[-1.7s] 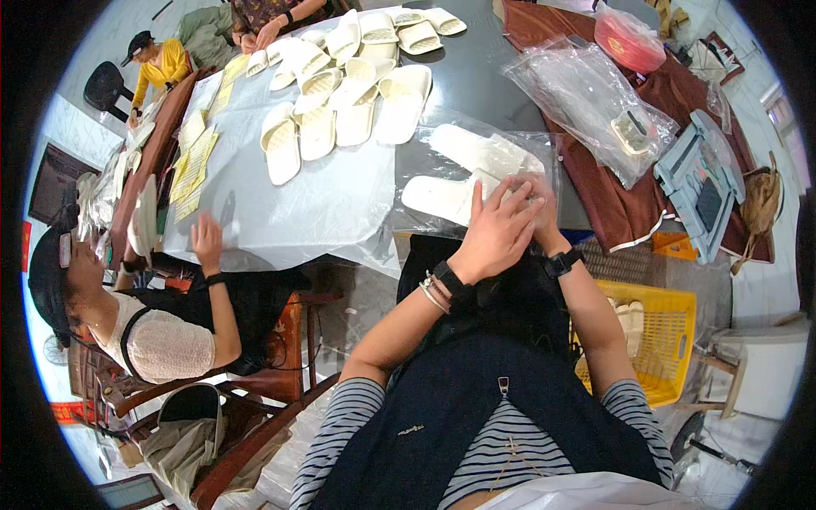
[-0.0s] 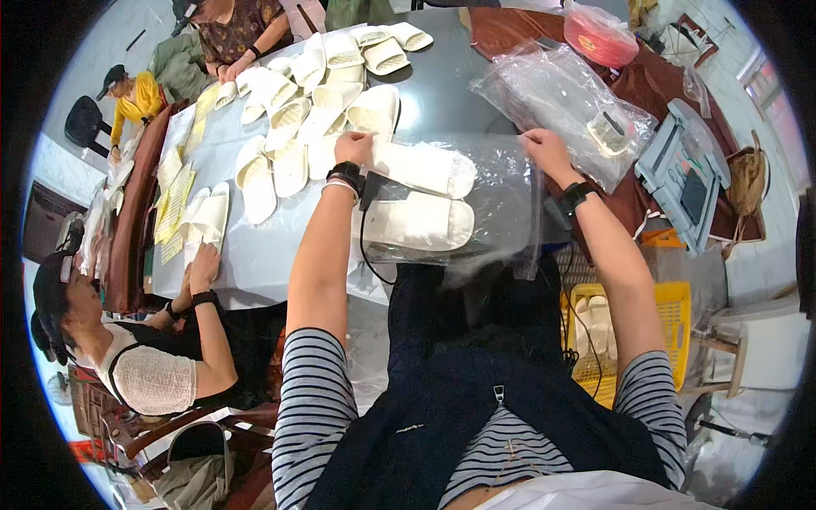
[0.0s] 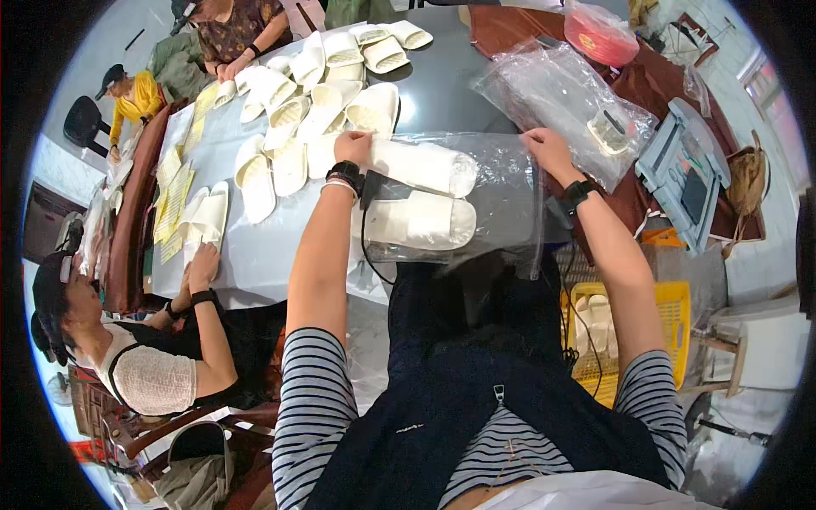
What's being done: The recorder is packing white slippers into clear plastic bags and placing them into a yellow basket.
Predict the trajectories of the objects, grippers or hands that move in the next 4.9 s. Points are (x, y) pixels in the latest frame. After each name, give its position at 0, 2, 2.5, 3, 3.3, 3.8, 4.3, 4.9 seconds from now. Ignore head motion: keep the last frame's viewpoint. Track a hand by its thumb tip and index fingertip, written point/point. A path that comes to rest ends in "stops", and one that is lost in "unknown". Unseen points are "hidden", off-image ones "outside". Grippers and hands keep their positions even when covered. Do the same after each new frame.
pair of white slippers in clear bag: (425, 195) (452, 220) (454, 218) (453, 223) (458, 231) (461, 232) (470, 228) (500, 238)
left hand: (373, 134)/(364, 136) (477, 264)/(487, 255) (482, 278)/(488, 257) (473, 289)/(476, 262) (455, 299)/(460, 271) (463, 318)/(465, 277) (472, 288)/(476, 274) (503, 302)/(517, 289)
right hand: (523, 139)/(523, 140) (530, 304)/(532, 293) (522, 312)/(525, 304) (599, 247)/(580, 250) (542, 271)/(521, 270) (536, 291)/(540, 289) (547, 258)/(544, 234) (548, 272)/(526, 266)

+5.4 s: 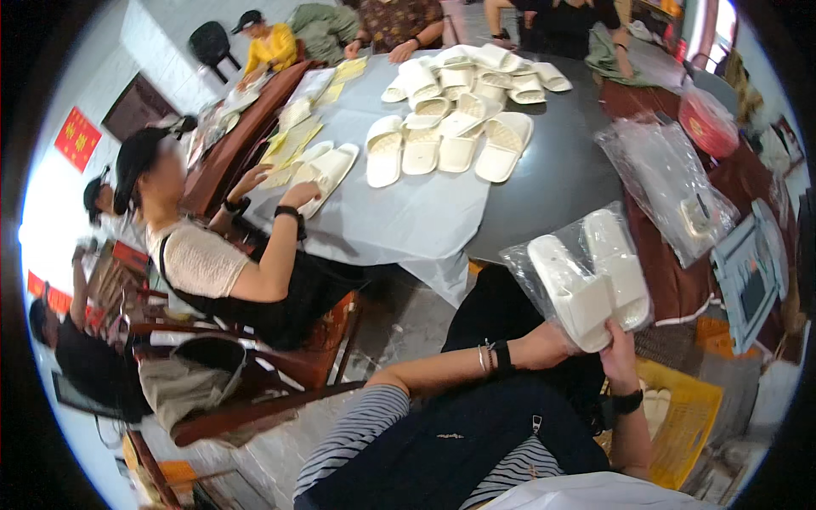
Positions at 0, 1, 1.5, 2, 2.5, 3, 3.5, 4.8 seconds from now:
pair of white slippers in clear bag: (592, 278) (696, 437) (580, 453) (575, 458) (602, 439) hidden hidden hidden
pair of white slippers: (468, 116) (468, 116) (468, 116) (468, 116) (468, 116) (468, 116) (468, 116) (496, 118)
clear plastic bag: hidden hidden hidden hidden hidden (662, 175) (612, 228) (587, 244)
left hand: (576, 347)/(598, 340) (579, 278)/(610, 247) (571, 274)/(607, 244) (579, 285)/(612, 254) (577, 287)/(608, 250) (597, 296)/(611, 248) (557, 204)/(523, 173) (532, 236)/(538, 228)
right hand: (611, 323)/(607, 313) (685, 459)/(686, 460) (592, 462)/(593, 462) (598, 468)/(605, 461) (652, 404)/(666, 397) (651, 223)/(657, 194) (641, 274)/(629, 270) (496, 111)/(493, 124)

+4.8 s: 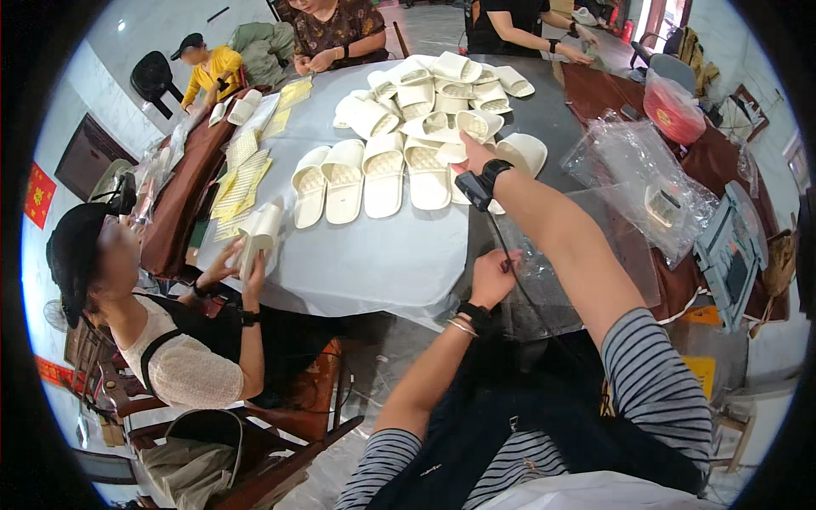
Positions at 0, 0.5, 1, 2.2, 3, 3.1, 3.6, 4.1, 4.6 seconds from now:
pair of white slippers: (456, 133) (522, 182) (562, 234) (635, 190) (627, 277) (608, 336) (568, 296) (565, 272) (568, 268)
clear plastic bag: (574, 261) (567, 280) (560, 283) (558, 202) (555, 218) (562, 217) (563, 214) (559, 211) (556, 216)
left hand: (517, 260)/(521, 251) (511, 259)/(513, 251) (509, 257)/(512, 244) (505, 254)/(491, 189) (512, 213)/(519, 208) (515, 231)/(519, 223) (517, 255)/(520, 237) (527, 262)/(524, 241) (539, 272)/(536, 256)
right hand: (459, 129)/(457, 142) (565, 174)/(557, 172) (572, 233)/(576, 220) (649, 167)/(627, 161) (628, 272)/(641, 277) (621, 322)/(628, 322) (573, 302)/(591, 297) (570, 283)/(574, 264) (578, 310)/(594, 299)

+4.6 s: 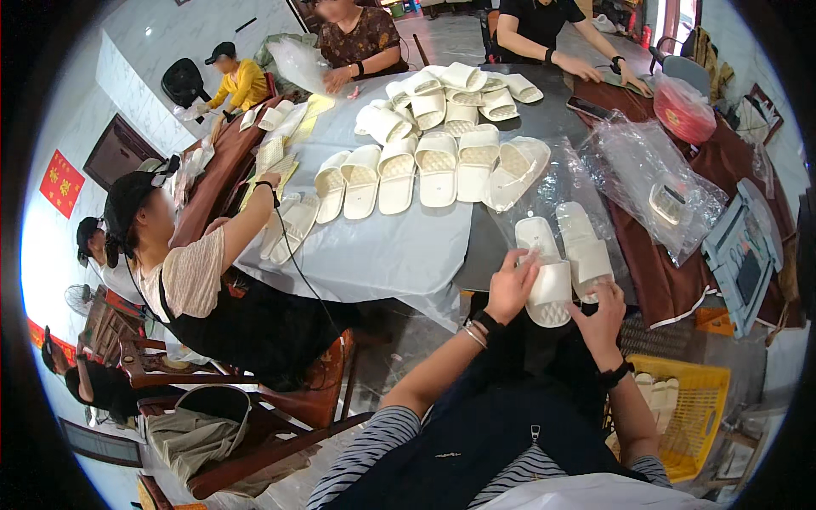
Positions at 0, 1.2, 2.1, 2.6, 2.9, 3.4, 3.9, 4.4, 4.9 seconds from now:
pair of white slippers: (564, 261) (579, 260) (550, 244) (546, 243) (551, 241) (551, 241) (554, 250) stops
clear plastic bag: (551, 210) (566, 218) (565, 254) (565, 255) (563, 262) (560, 268) (560, 276) (558, 278) (556, 257)
left hand: (536, 266)/(534, 251) (589, 265)/(588, 238) (605, 324)/(612, 296) (602, 331)/(609, 302) (526, 260)/(513, 226) (535, 310)/(513, 298) (515, 333)/(509, 324) (509, 360)/(517, 308) (519, 329)/(518, 329)
right hand: (577, 305)/(593, 294) (596, 289)/(600, 272) (569, 273)/(571, 259) (555, 272)/(565, 251) (585, 318)/(581, 301) (642, 279)/(639, 288) (635, 292)/(635, 292) (637, 298)/(632, 294) (629, 268)/(631, 286)

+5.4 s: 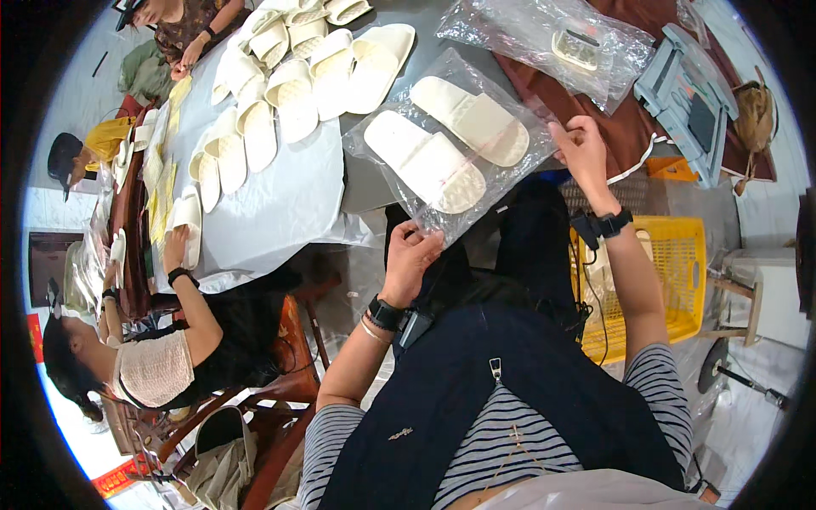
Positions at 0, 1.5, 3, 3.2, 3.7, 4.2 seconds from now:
pair of white slippers: (447, 140) (646, 307) hidden hidden hidden hidden
clear plastic bag: (453, 144) (637, 307) hidden hidden hidden hidden
pair of white slippers: hidden hidden (313, 93) (313, 93) (313, 93) (333, 71)
left hand: (435, 230)/(429, 221) (550, 176)/(561, 135) (542, 177)/(556, 128) (544, 181)/(551, 126) (499, 164)/(491, 134) (369, 82)/(342, 62)
right hand: (550, 129)/(563, 140) (630, 322)/(632, 322) (699, 126)/(719, 132) (686, 114)/(695, 126) (699, 130)/(716, 142) (624, 100)/(627, 75)

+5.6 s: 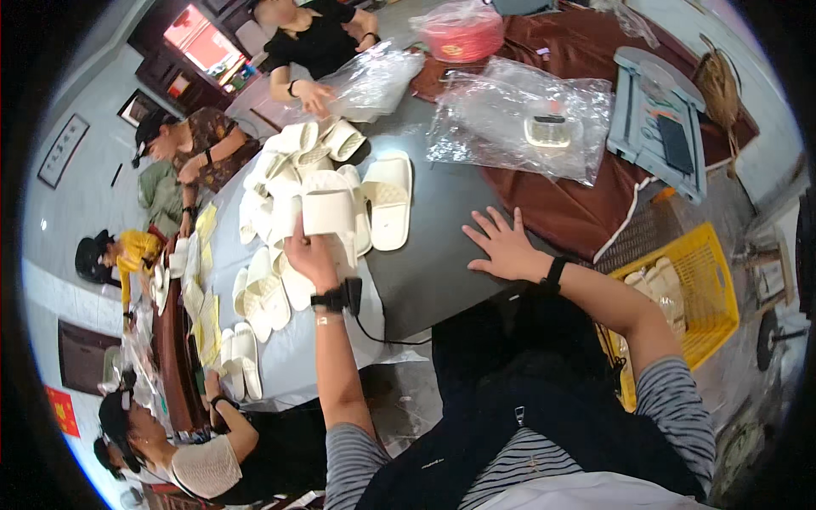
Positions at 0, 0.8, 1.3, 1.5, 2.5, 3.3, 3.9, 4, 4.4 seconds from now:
pair of white slippers: (331, 217) (467, 235) stops
clear plastic bag: hidden (519, 121) (500, 120) (492, 130) (417, 303) (407, 313) (411, 303) (408, 305) (397, 290)
small clear container with cream lid: (547, 130) (550, 127) (556, 119) (558, 112) (573, 114) stops
left hand: (324, 224)/(312, 208) (495, 197)/(488, 179) (492, 151)/(490, 141) (472, 162)/(470, 146) (362, 309)/(355, 295) (359, 351)/(359, 333) (340, 335)/(342, 323) (334, 331)/(336, 318) (325, 311)/(314, 292)
right hand: (476, 266)/(473, 226) (541, 138)/(570, 115) (550, 131)/(575, 117) (558, 133)/(573, 125) (491, 156)/(481, 135) (421, 222)/(425, 213) (456, 214)/(460, 208) (465, 216)/(467, 210) (458, 237)/(460, 233)

